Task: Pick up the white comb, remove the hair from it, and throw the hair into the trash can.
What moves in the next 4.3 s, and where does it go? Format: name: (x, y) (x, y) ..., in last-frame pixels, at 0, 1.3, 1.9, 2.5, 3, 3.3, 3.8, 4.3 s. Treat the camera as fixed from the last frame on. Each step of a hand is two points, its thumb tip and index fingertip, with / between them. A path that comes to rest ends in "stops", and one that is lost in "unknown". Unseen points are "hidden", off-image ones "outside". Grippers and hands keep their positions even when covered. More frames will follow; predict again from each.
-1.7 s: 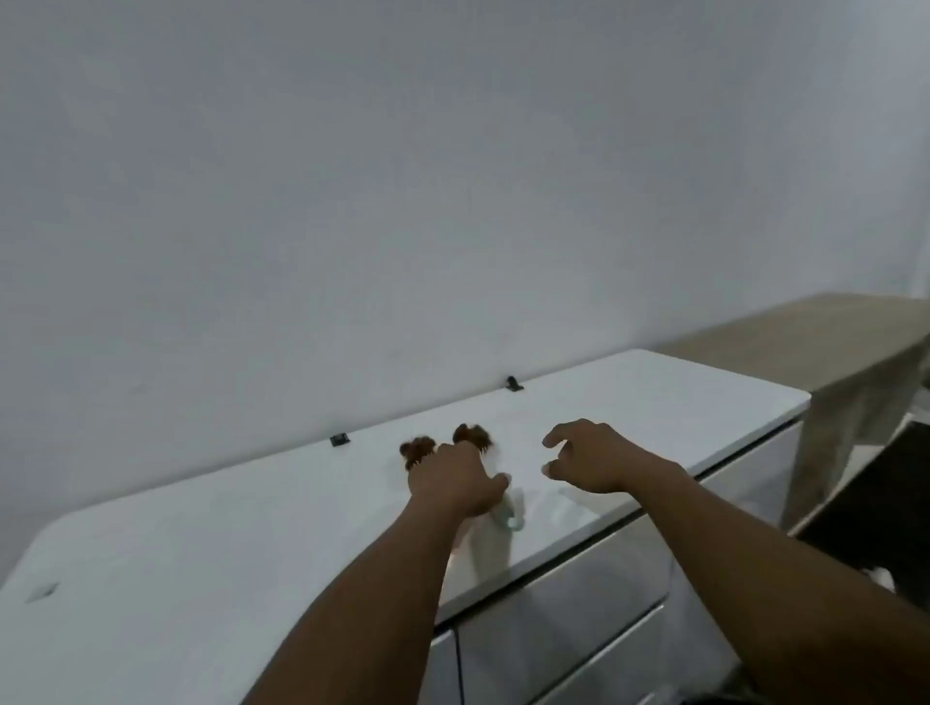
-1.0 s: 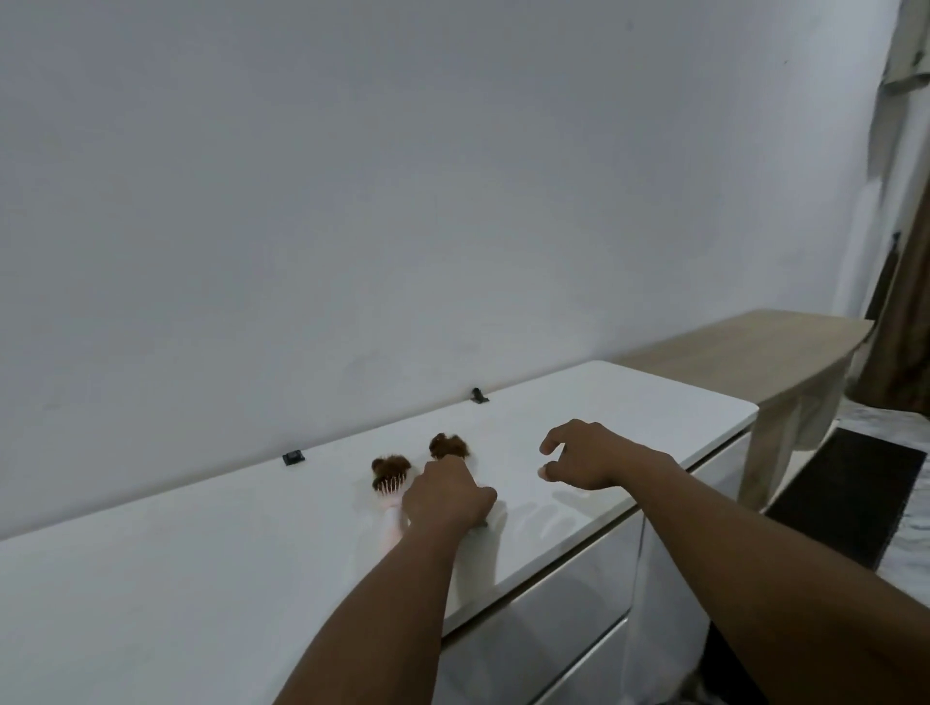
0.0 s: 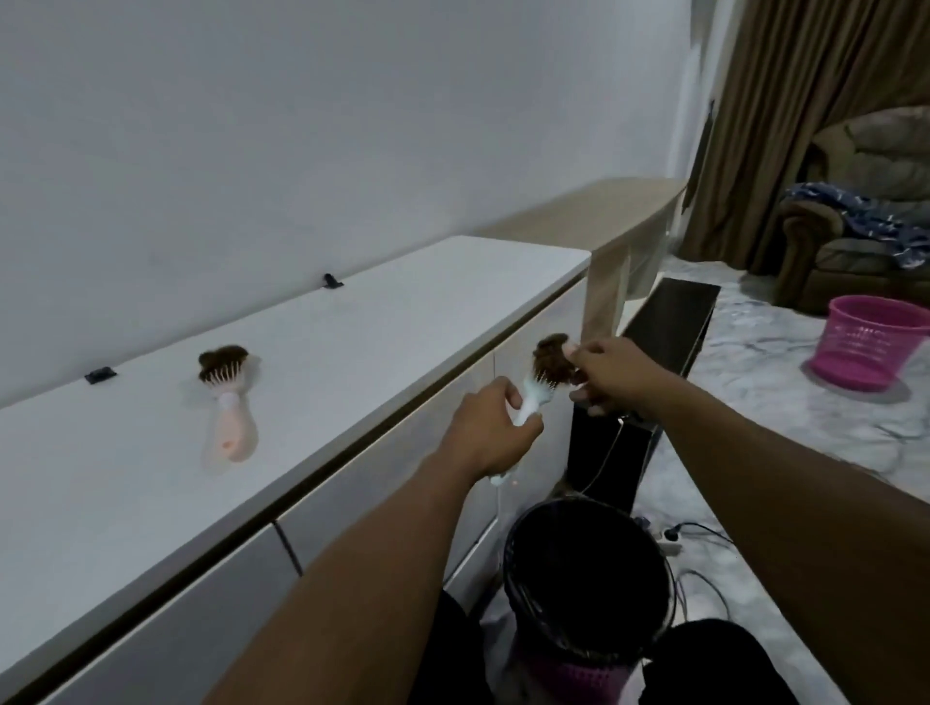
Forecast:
pale mint-white comb: (526, 410) (547, 558) (552, 547) (552, 549) (552, 549) (551, 553) (555, 549) (545, 552)
brown hair clump: (554, 359) (566, 515) (574, 513) (574, 517) (577, 518) (576, 517) (583, 513) (597, 516)
left hand: (544, 414)/(520, 409) (556, 545)/(551, 570) (560, 538)/(553, 559) (562, 542)/(553, 558) (561, 539)/(556, 562) (559, 540)/(558, 563) (563, 539)/(561, 560) (552, 536)/(551, 558)
right hand: (564, 346)/(570, 357) (571, 523)/(585, 521) (591, 522)/(590, 522) (584, 521)/(585, 522) (591, 519)/(591, 524) (563, 532)/(569, 528) (570, 524)/(576, 523) (593, 531)/(592, 528)

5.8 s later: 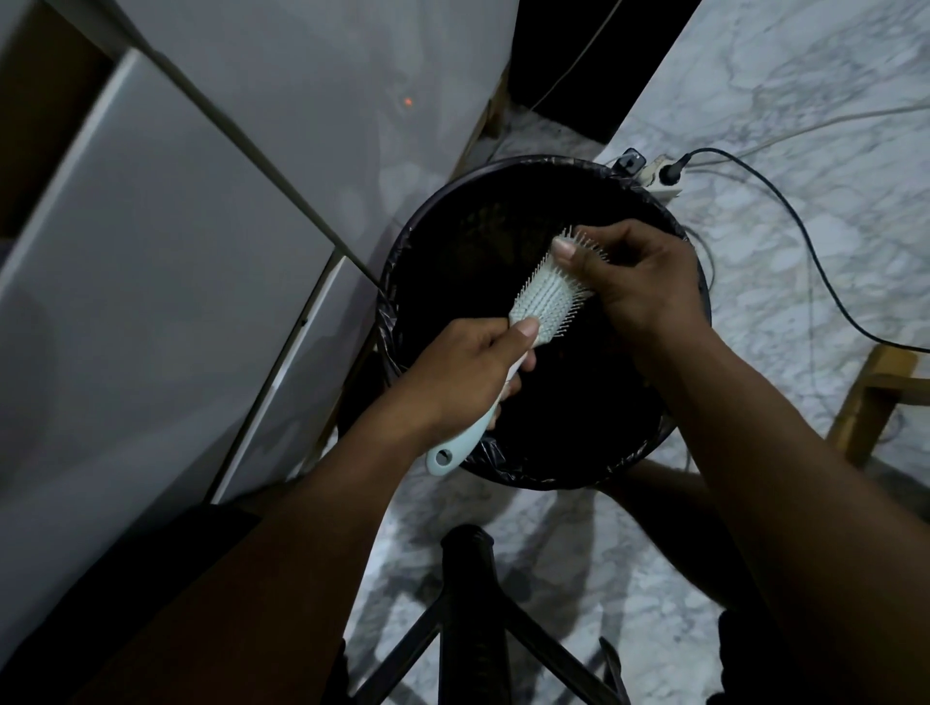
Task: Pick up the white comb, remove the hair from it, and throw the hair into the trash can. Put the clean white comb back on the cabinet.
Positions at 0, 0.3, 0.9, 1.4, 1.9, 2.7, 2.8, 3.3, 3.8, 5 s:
pale mint-white comb: (519, 350) (518, 346) (517, 350) (503, 342) (506, 354) (455, 399) (402, 453) hidden hidden hidden
left hand: (535, 317)/(530, 370) (527, 313)/(522, 368) (533, 313)/(528, 369) (514, 299)/(518, 357) (523, 314)/(517, 372) (526, 388)/(446, 426) (566, 444)/(338, 453) unknown
right hand: (556, 247)/(571, 245) (627, 226)/(608, 252) (557, 242)/(566, 250) (527, 261)/(542, 236) (609, 235)/(588, 261) (657, 271)/(666, 268) outside/(928, 149) unknown

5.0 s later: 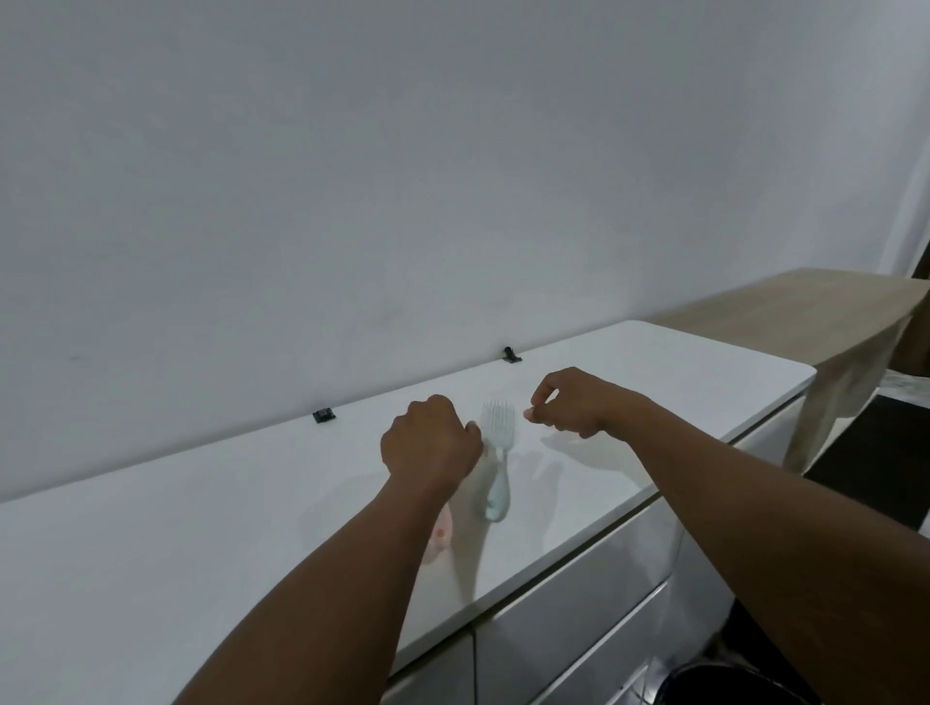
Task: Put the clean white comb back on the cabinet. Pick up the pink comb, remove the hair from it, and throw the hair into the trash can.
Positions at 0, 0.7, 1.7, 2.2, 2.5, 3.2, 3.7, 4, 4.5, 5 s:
pink comb: (440, 523) (412, 475) (916, 537) (837, 645) (772, 701) outside outside outside outside outside
brown hair clump: hidden (440, 417) (850, 420) (832, 597) (783, 682) outside outside outside outside outside
left hand: (465, 418)/(439, 420) (431, 454)/(403, 463) (887, 507)/(859, 513) (845, 640)/(814, 647) (789, 702)/outside outside outside outside outside outside
right hand: (524, 412)/(537, 412) (471, 413)/(483, 410) (910, 394)/(909, 398) (864, 578)/(871, 592) (808, 657)/(819, 668) outside outside outside (765, 697)/outside (764, 695)/(771, 695)

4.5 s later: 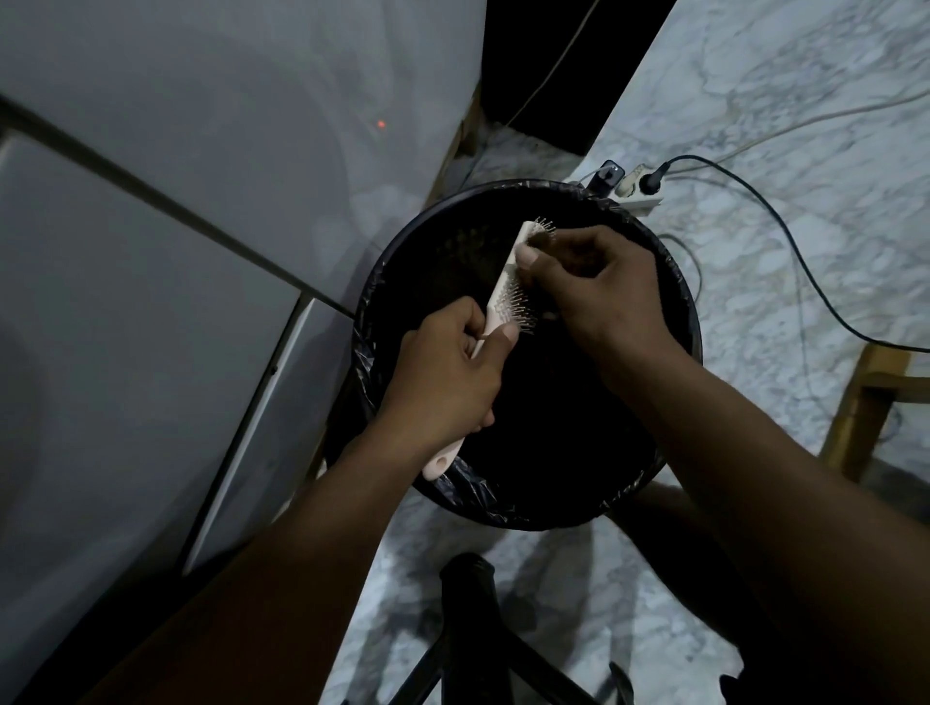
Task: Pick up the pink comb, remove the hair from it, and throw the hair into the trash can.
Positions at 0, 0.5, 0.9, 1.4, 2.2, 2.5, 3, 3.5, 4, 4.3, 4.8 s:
pink comb: (491, 343) (475, 327) (475, 315) (478, 320) (478, 313) (446, 317) (461, 316) (475, 313) (468, 306) (456, 306) (495, 319)
brown hair clump: (543, 266) (532, 243) (541, 250) (552, 240) (571, 236) (587, 236) hidden hidden hidden hidden hidden
left hand: (511, 318)/(488, 347) (493, 303)/(467, 333) (490, 293)/(472, 326) (499, 299)/(469, 328) (494, 294)/(470, 327) (462, 287)/(442, 321) (481, 296)/(451, 324) (499, 298)/(467, 324) (489, 287)/(464, 313) (476, 285)/(454, 317) (508, 298)/(497, 335)
right hand: (516, 247)/(537, 244) (515, 245)/(529, 228) (543, 258)/(545, 252) (517, 257)/(522, 257) (527, 255)/(531, 247) (553, 252)/(545, 246) (532, 321)/(553, 311) (528, 272)/(514, 295) (506, 266)/(525, 313) (539, 259)/(542, 285) (542, 224)/(552, 232)

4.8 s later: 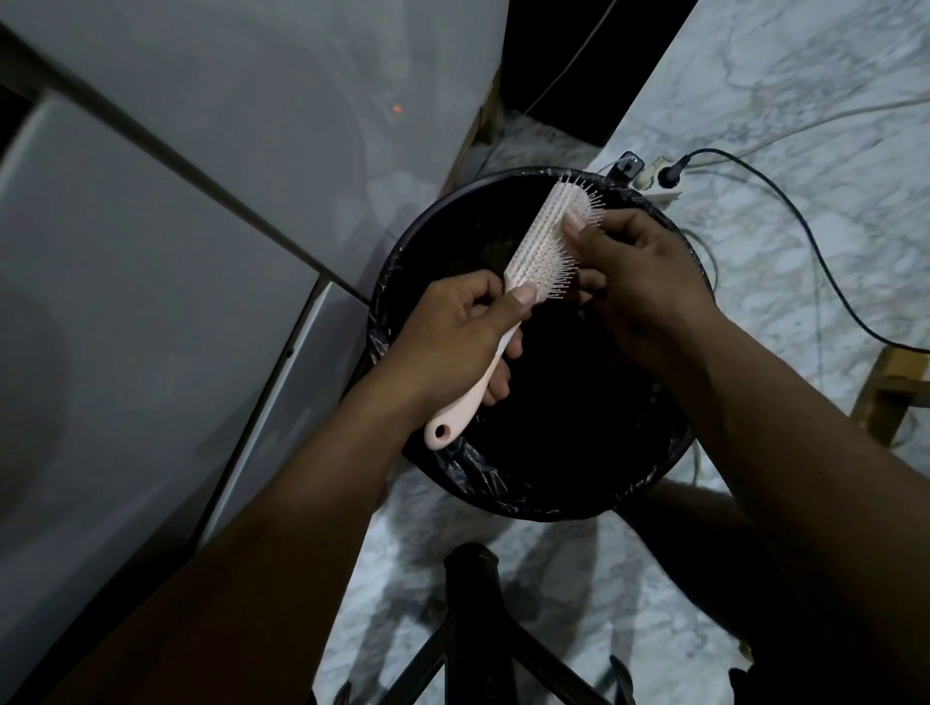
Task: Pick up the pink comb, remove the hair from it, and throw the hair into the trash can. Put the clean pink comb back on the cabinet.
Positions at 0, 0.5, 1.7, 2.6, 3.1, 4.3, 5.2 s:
left hand: (528, 287)/(515, 325) (532, 344)/(502, 371) (528, 333)/(503, 360) unknown
right hand: (565, 212)/(575, 221) (599, 195)/(585, 193) (643, 201)/(597, 219) unknown

